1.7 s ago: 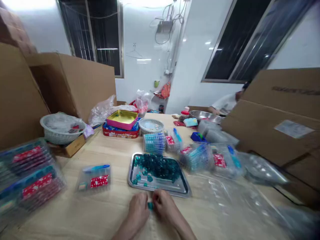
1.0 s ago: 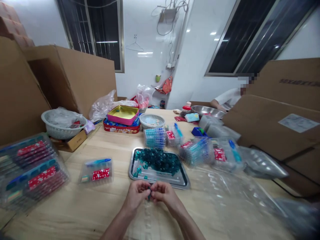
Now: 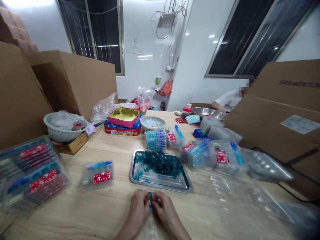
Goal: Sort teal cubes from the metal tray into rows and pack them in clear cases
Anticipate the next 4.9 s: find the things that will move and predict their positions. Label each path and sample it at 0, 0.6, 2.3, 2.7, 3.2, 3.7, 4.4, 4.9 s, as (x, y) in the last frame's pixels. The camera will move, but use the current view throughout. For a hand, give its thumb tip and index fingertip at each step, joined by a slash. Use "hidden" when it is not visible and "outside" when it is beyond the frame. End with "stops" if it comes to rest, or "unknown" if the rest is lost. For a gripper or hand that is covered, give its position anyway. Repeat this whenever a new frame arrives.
teal cube: hidden (147, 169) (147, 211) stops
teal cube: hidden hidden hidden hidden (151, 207) (147, 224) stops
teal cube: hidden hidden hidden hidden hidden hidden (153, 183) (151, 211)
right hand: (155, 204)/(154, 205) (149, 174)/(145, 171) (161, 186)/(157, 186) (165, 168)/(161, 170) (152, 206)/(154, 205) (155, 223)/(151, 222) (156, 185)/(154, 184) (153, 213)/(152, 209)

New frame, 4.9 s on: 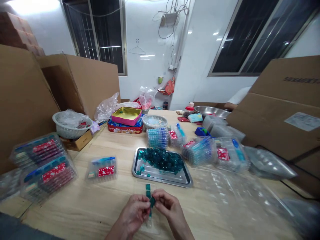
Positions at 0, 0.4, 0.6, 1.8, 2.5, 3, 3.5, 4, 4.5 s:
clear plastic blister tray: (149, 205) (149, 205) (149, 205) (102, 202) (101, 167) (104, 168) (75, 165) (40, 168) hidden
clear pack with blue pen and red card: (102, 168) (102, 168) (102, 168) (102, 168) (102, 168) (107, 170) (80, 166) (44, 169) hidden
teal cube: (148, 187) (148, 187) (148, 187) (124, 193) (115, 161) (119, 163) (97, 154) (61, 157) hidden
teal cube: (148, 194) (148, 194) (148, 194) (117, 196) (110, 163) (114, 164) (91, 156) (54, 160) hidden
teal cube: (149, 202) (149, 202) (149, 202) (109, 199) (104, 164) (109, 164) (83, 159) (45, 165) hidden
teal cube: (148, 212) (148, 212) (148, 212) (100, 202) (99, 164) (103, 165) (75, 162) (35, 170) hidden
teal cube: (153, 201) (151, 220) (148, 225) (91, 205) (93, 165) (97, 166) (66, 166) (23, 175) hidden
left hand: (153, 203)/(149, 203) (146, 217)/(146, 214) (142, 221)/(144, 220) (89, 200)/(92, 193) (90, 168)/(93, 163) (92, 170)/(95, 163) (61, 170)/(62, 163) (18, 177)/(17, 174) (129, 193)/(124, 178)
right hand: (154, 203)/(153, 199) (154, 221)/(154, 218) (155, 226)/(152, 225) (124, 191)/(123, 194) (116, 163)/(118, 163) (119, 166)/(121, 165) (95, 156)/(99, 155) (64, 155)/(67, 157) (140, 194)/(139, 191)

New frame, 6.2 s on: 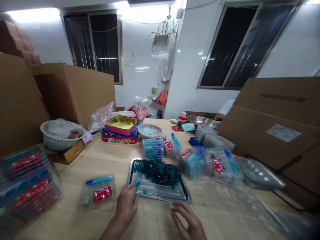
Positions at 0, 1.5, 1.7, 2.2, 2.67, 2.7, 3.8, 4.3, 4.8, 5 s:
clear plastic blister tray: (153, 217) outside stops
teal cube: hidden (130, 211) (130, 214) (143, 218) (147, 220) (147, 220) (139, 216) stops
teal cube: hidden hidden hidden hidden hidden hidden hidden (143, 210) (147, 216) (147, 217)
teal cube: hidden hidden hidden hidden hidden hidden hidden (142, 220) (140, 226) (140, 229)
left hand: (134, 195)/(138, 195) (133, 206)/(133, 204) (133, 208)/(133, 207) (147, 217)/(143, 215) (148, 220)/(144, 215) (147, 220)/(144, 215) (142, 201)/(141, 207) (140, 202)/(147, 205) unknown

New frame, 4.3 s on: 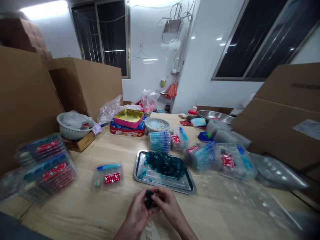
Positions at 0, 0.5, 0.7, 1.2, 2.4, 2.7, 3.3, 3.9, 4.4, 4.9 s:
teal cube: (149, 195) (153, 199) (153, 201) (147, 199) hidden hidden hidden (146, 207) stops
teal cube: (148, 203) (146, 207) (146, 209) (138, 203) (141, 203) (143, 199) (145, 208) (146, 217) stops
teal cube: hidden hidden hidden hidden (135, 200) (134, 202) hidden hidden hidden (136, 210)
right hand: (151, 196)/(149, 193) (156, 201)/(156, 203) (156, 200)/(156, 203) (149, 201)/(151, 196) (144, 208)/(143, 206) (144, 204)/(145, 203) (146, 209)/(147, 208) (151, 218)/(150, 215) (151, 217)/(147, 220) (143, 212)/(136, 210)

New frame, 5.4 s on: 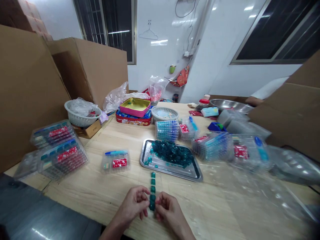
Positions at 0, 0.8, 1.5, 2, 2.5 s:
clear plastic blister tray: (153, 191) (153, 191) (130, 214) (106, 161) (108, 156)
teal cube: (153, 175) (153, 175) (143, 199) (126, 161) (124, 154)
teal cube: (153, 182) (153, 182) (139, 205) (121, 162) (120, 154)
teal cube: (153, 189) (153, 189) (135, 213) (117, 163) (117, 156)
teal cube: (153, 198) (153, 198) (130, 221) (109, 164) (111, 156)
teal cube: (152, 206) hidden hidden (103, 164) (106, 157)
left hand: (155, 202)/(150, 195) (149, 207)/(156, 211) unknown
right hand: (154, 205)/(157, 204) (157, 197)/(152, 202) (155, 207)/(144, 199) (129, 161)/(129, 159) (127, 151)/(129, 155)

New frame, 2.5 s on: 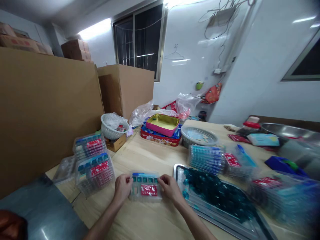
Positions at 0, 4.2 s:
clear plastic blister tray: (146, 186) (99, 169)
left hand: (131, 178)/(132, 182) outside
right hand: (158, 178)/(159, 183) (223, 208)/(219, 201)

